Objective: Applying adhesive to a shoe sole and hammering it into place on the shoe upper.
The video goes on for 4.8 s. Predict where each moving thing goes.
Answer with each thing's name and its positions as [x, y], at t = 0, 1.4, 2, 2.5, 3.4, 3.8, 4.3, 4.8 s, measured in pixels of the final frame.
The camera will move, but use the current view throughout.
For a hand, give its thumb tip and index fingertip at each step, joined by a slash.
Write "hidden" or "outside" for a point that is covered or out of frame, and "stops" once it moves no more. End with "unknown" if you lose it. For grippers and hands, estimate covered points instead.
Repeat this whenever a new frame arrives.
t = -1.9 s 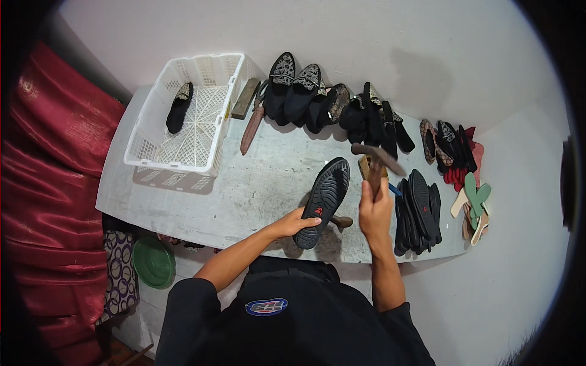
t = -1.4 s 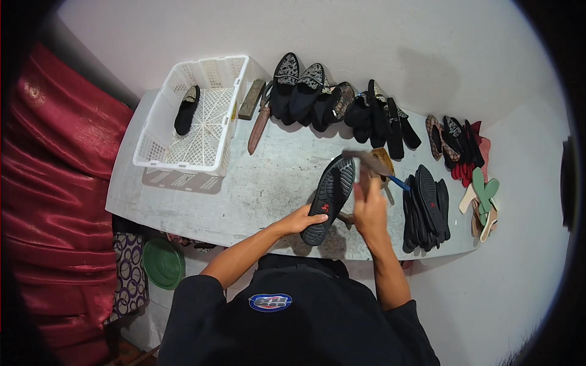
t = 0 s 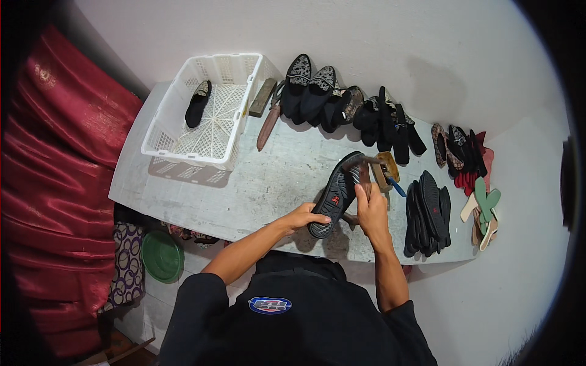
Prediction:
black loafer with gold pattern and ribbed sole: [338, 193] [342, 184] [342, 181] [341, 181] [344, 178] [343, 180] [337, 189] [338, 188]
wooden-handled cobbler's hammer: [363, 177] [373, 176] [357, 185] [370, 180] [374, 187] [372, 185] [367, 195] [360, 190]
right hand: [358, 187]/[366, 192] [358, 187]/[366, 184] [354, 197]/[361, 199] [357, 193]/[363, 196] [358, 203]/[365, 205] [361, 200]/[368, 205] [357, 206]/[364, 210] [356, 200]/[363, 204]

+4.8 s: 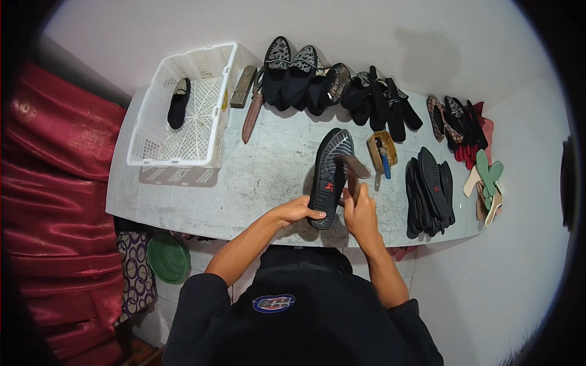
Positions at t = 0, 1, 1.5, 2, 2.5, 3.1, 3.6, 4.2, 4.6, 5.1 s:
black loafer with gold pattern and ribbed sole: [330, 177] [331, 172] [332, 170] [330, 174] [332, 173] [327, 175] [329, 175] [330, 178] [336, 161] [333, 159]
wooden-handled cobbler's hammer: [353, 179] [370, 167] [374, 168] [371, 168] [389, 161] [356, 164] [360, 164] [369, 165] [361, 170] [358, 170]
left hand: [326, 218]/[333, 206] [333, 210]/[316, 184] [316, 209]/[312, 181] [314, 213]/[304, 185] [315, 212]/[304, 193] [318, 213]/[305, 196] [320, 218]/[306, 194] [309, 217]/[315, 206] [318, 197]/[318, 193] [315, 190]/[315, 193]
right hand: [349, 191]/[357, 193] [360, 184]/[367, 189] [363, 186]/[368, 192] [362, 185]/[368, 190] [370, 175]/[374, 178] [352, 177]/[359, 182] [354, 177]/[358, 182] [362, 179]/[367, 187] [355, 188]/[363, 191] [354, 186]/[359, 190]

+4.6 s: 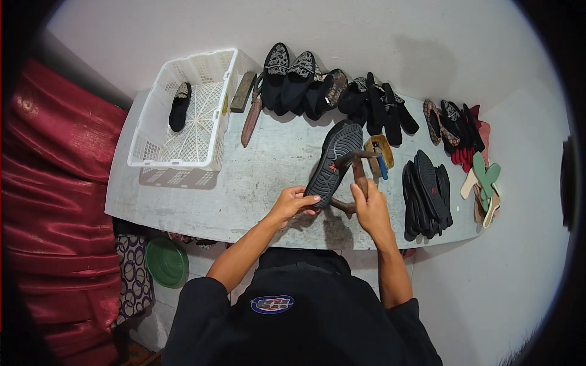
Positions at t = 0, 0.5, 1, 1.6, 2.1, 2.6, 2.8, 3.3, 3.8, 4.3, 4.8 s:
wooden-handled cobbler's hammer: [359, 171] [356, 171] [360, 178] [362, 192] [342, 196] [340, 200] [345, 189] [361, 191] [364, 186] [371, 181] [375, 178]
left hand: [317, 199]/[317, 195] [313, 192]/[313, 195] [317, 192]/[316, 192] [319, 191]/[315, 193] [319, 191]/[314, 192] [318, 191]/[315, 192] [315, 188]/[313, 191] [317, 186]/[317, 192] [330, 197]/[314, 179] [333, 204]/[309, 186] [329, 202]/[311, 179]
right hand: [353, 188]/[361, 192] [351, 187]/[357, 191] [355, 195]/[361, 199] [350, 202]/[357, 204] [342, 208]/[349, 207] [336, 209]/[344, 209] [342, 205]/[348, 207] [352, 206]/[355, 209] [356, 201]/[354, 207] [361, 194]/[363, 200] [362, 190]/[364, 195]

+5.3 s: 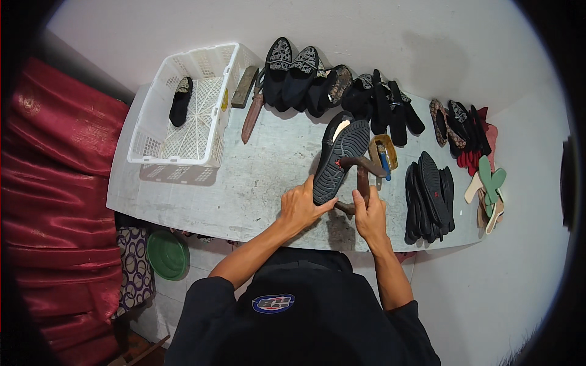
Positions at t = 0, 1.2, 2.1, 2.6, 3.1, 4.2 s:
wooden-handled cobbler's hammer: [363, 179] [357, 171] [366, 169] [362, 168] [361, 158] [374, 153]
left hand: [331, 201]/[312, 177] [332, 203]/[313, 180] [335, 206]/[313, 179] [338, 203]/[314, 160] [335, 199]/[319, 166] [329, 204]/[316, 166]
right hand: [357, 190]/[362, 196] [358, 181]/[364, 184] [358, 179]/[363, 185] [357, 179]/[364, 184] [358, 169]/[359, 173] [369, 160]/[367, 173]

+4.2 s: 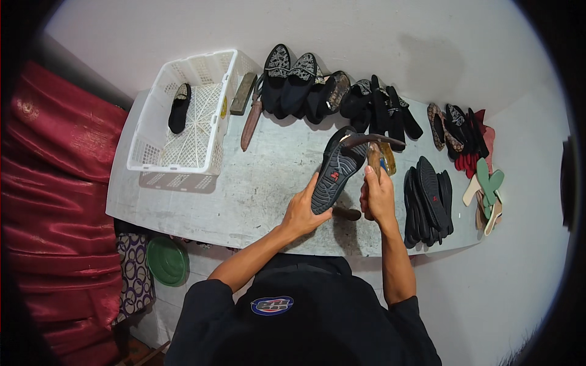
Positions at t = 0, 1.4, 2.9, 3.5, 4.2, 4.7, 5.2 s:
black loafer with gold pattern and ribbed sole: [337, 171] [334, 183] stops
wooden-handled cobbler's hammer: [374, 158] [385, 164] [363, 179] [383, 179] [373, 176] [388, 176] [389, 181]
left hand: [329, 210]/[316, 172] [326, 227]/[307, 181] [327, 221]/[315, 185] [325, 221]/[313, 186] [325, 225]/[313, 186] [323, 226]/[308, 187] [325, 224]/[313, 189]
right hand: [369, 166]/[366, 178] [376, 175]/[369, 186] [357, 192]/[361, 197] [372, 190]/[370, 197] [366, 188]/[362, 199] [381, 184]/[374, 195] [378, 191]/[374, 201]

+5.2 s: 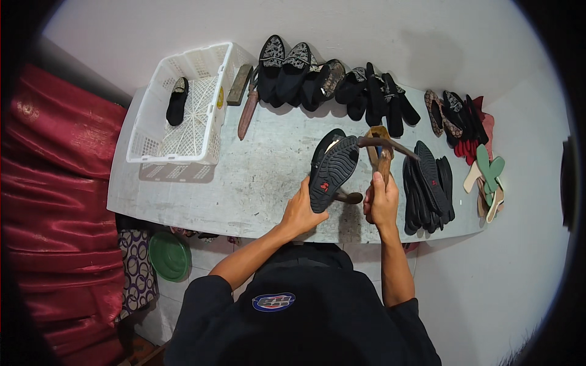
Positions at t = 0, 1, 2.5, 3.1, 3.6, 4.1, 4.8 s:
black loafer with gold pattern and ribbed sole: [332, 170] [328, 179] [331, 161] [349, 136] [368, 132] [369, 147] [334, 153]
wooden-handled cobbler's hammer: [384, 161] [361, 179] [365, 191] stops
left hand: [322, 211]/[309, 175] [317, 222]/[319, 196] [325, 182]/[310, 181] [339, 131]/[326, 137] [348, 135]/[345, 119] [346, 167]/[354, 148] [292, 163]/[308, 154]
right hand: [374, 174]/[370, 185] [363, 190]/[371, 185] [328, 124]/[333, 128] [360, 109]/[362, 120] [414, 118]/[403, 122] [413, 128]/[402, 134] [381, 151]/[372, 139]

